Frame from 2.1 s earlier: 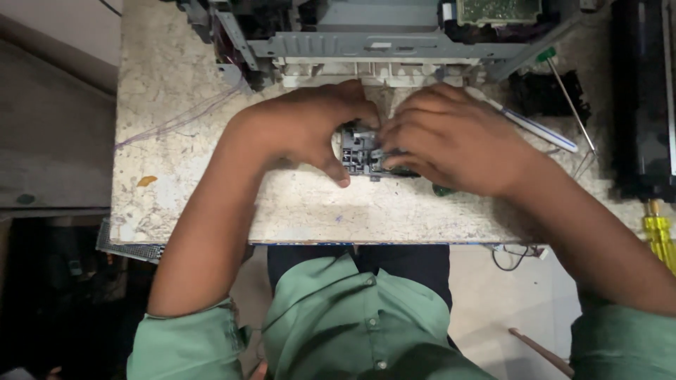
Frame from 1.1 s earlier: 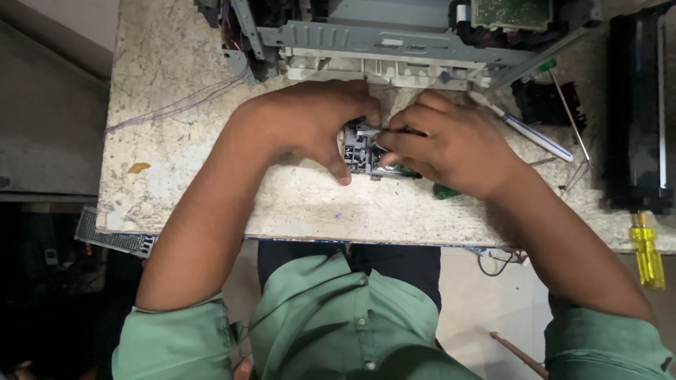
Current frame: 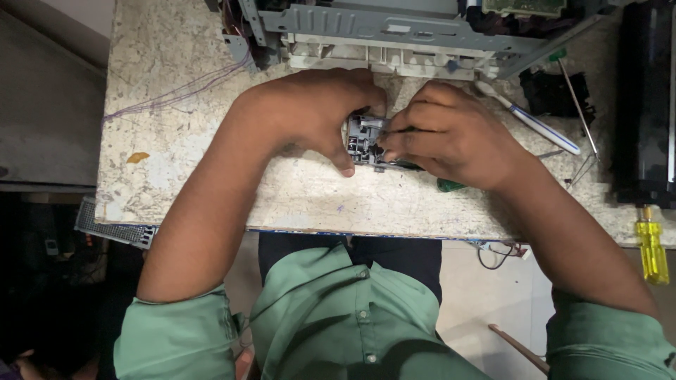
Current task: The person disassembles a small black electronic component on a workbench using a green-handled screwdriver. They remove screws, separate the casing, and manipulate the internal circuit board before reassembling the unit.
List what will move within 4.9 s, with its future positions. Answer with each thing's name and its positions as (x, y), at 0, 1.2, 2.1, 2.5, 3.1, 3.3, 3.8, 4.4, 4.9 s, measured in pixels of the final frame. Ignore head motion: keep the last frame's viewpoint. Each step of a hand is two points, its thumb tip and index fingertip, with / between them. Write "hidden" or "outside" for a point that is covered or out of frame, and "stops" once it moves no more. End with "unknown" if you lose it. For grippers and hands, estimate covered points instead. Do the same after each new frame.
small black electronic unit with circuit board: (371, 142) (375, 140) (376, 138) (378, 139) (407, 141) (403, 141) (395, 137) (393, 123) (393, 123)
green-handled screwdriver: (450, 185) (450, 185) (450, 185) (450, 185) (450, 185) (450, 185) (450, 185) (450, 185) (474, 159)
small grey piece: hidden hidden hidden hidden (415, 82) (414, 83) (407, 85) (456, 53) (457, 49)
left hand: (342, 172)/(377, 110) (346, 165)/(380, 108) (345, 162)/(381, 103) (349, 163)/(374, 113) (362, 174)/(389, 141) (357, 182)/(395, 145) (358, 187)/(376, 155) (416, 178)/(460, 174) (413, 189)/(419, 175)
right hand: (399, 156)/(389, 147) (401, 142)/(376, 130) (412, 151)/(384, 133) (402, 140)/(388, 131) (424, 88)/(433, 75) (418, 87)/(428, 74) (411, 89)/(422, 73) (470, 52)/(475, 48) (469, 48)/(478, 47)

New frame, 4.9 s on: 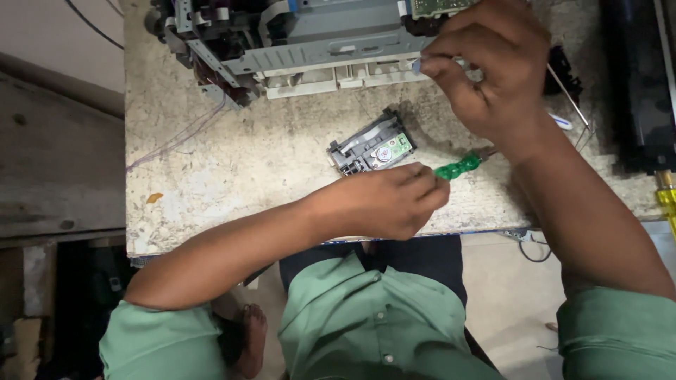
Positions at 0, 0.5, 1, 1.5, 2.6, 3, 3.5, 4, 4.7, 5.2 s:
small black electronic unit with circuit board: (373, 146) (373, 146) (373, 146) (356, 135) (370, 126) (379, 133) (382, 136) (377, 131) stops
green-handled screwdriver: (463, 166) (466, 169) (315, 50) (295, 40) (296, 48) (310, 106) (333, 123) (329, 122) (328, 121) (338, 118)
small grey piece: (418, 65) (420, 65) (454, 112) hidden hidden (448, 124) stops
left hand: (407, 204)/(411, 189) (437, 203)/(464, 185) (300, 16)/outside (331, 40)/(302, 11) (317, 32)/(278, 14) (294, 125)/(304, 85) (319, 139)/(321, 126) (319, 133)/(317, 126) stops
right hand: (430, 62)/(438, 60) (434, 59)/(446, 58) (390, 155)/(442, 105) (384, 130)/(409, 113) (409, 164)/(412, 91) (425, 157)/(406, 96) (428, 158)/(407, 94) (422, 154)/(407, 87) stops

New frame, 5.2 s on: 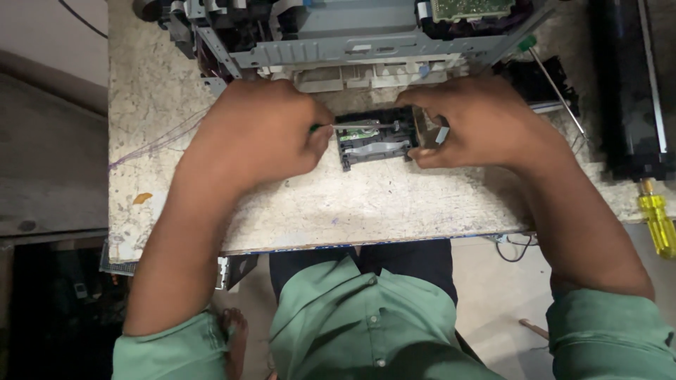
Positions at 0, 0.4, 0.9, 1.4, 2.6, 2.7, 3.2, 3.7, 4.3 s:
green-handled screwdriver: (338, 127) (328, 130) (335, 132) (332, 129) (337, 170) stops
small grey piece: (441, 134) (441, 134) (445, 102) (439, 87) hidden hidden hidden hidden hidden
left hand: (316, 138)/(319, 130) (319, 138)/(324, 129) (325, 138)/(327, 131) (320, 138)/(323, 129) (361, 173)/(368, 100) (360, 167)/(372, 108) (353, 169)/(376, 114) (352, 168)/(375, 112) (350, 169)/(371, 110)
right hand: (417, 163)/(403, 100) (417, 163)/(403, 100) (430, 136)/(427, 84) (436, 107)/(439, 76) (418, 126)/(411, 116) (419, 132)/(412, 120) (436, 141)/(413, 130) (439, 141)/(413, 134) (425, 139)/(406, 132)

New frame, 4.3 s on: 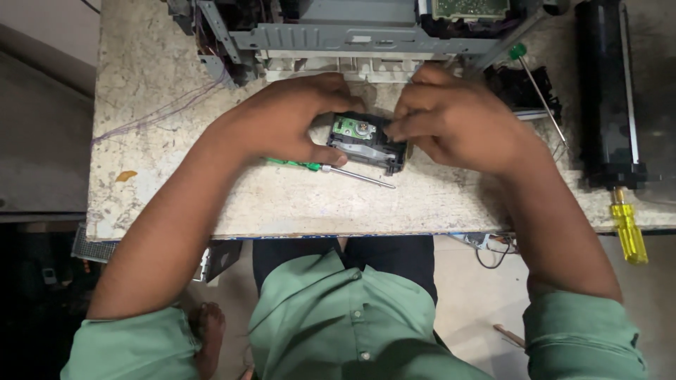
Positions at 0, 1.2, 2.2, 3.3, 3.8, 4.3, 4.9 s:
left hand: (337, 168)/(361, 111) (341, 165)/(365, 114) (356, 176)/(370, 114) (371, 173)/(384, 115) (377, 174)/(390, 125) (377, 173)/(387, 128) (373, 172)/(385, 130)
right hand: (412, 143)/(394, 135) (414, 133)/(389, 129) (405, 141)/(397, 144) (418, 113)/(413, 103) (432, 96)/(438, 91) (431, 93)/(436, 92) (415, 117)/(419, 114)

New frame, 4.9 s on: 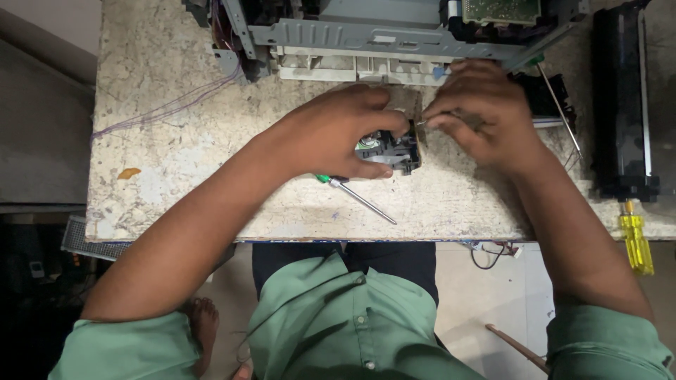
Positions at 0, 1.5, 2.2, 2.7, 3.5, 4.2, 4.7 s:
small black electronic unit with circuit board: (389, 148) (387, 146) (388, 151) (396, 154) (400, 130) (405, 139) (408, 140)
small grey piece: (423, 121) (450, 120) hidden hidden hidden hidden hidden
left hand: (384, 177)/(398, 135) (380, 178)/(396, 106) (373, 180)/(385, 124) (373, 184)/(383, 136) (385, 164)/(387, 94) (388, 171)/(400, 98) (390, 176)/(401, 98)
right hand: (427, 122)/(432, 120) (426, 139)/(435, 121) (414, 146)/(430, 132) (413, 151)/(432, 141) (429, 169)/(451, 77) (418, 197)/(433, 100) (419, 206)/(436, 105)

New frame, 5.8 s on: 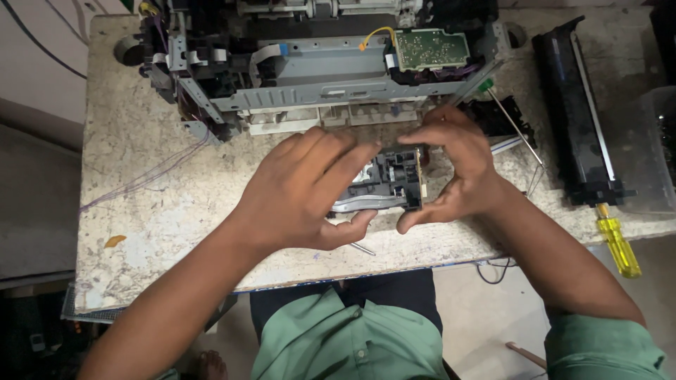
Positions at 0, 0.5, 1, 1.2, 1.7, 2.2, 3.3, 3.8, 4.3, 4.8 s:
small black electronic unit with circuit board: (380, 182) (376, 181) (377, 171) (379, 174) (385, 185) (386, 186) (365, 166) (330, 148) (336, 161) (343, 174)
green-handled screwdriver: (361, 248) (361, 248) (361, 248) (361, 248) (361, 248) (361, 248) hidden (281, 205) (334, 214) hidden
left hand: (365, 214)/(368, 147) (360, 210)/(362, 145) (361, 202)/(368, 130) (359, 203)/(371, 135) (356, 214)/(379, 145) (354, 214)/(381, 144) (348, 190)/(367, 153) (314, 173)/(339, 132) (330, 169)/(346, 144) (362, 196)/(369, 150)
right hand: (400, 235)/(406, 142) (406, 215)/(417, 144) (402, 218)/(417, 147) (394, 227)/(416, 157) (396, 232)/(430, 167) (396, 228)/(432, 165) (296, 260)/(289, 231) (289, 233)/(265, 201) (330, 199)/(296, 186) (580, 50)/outside

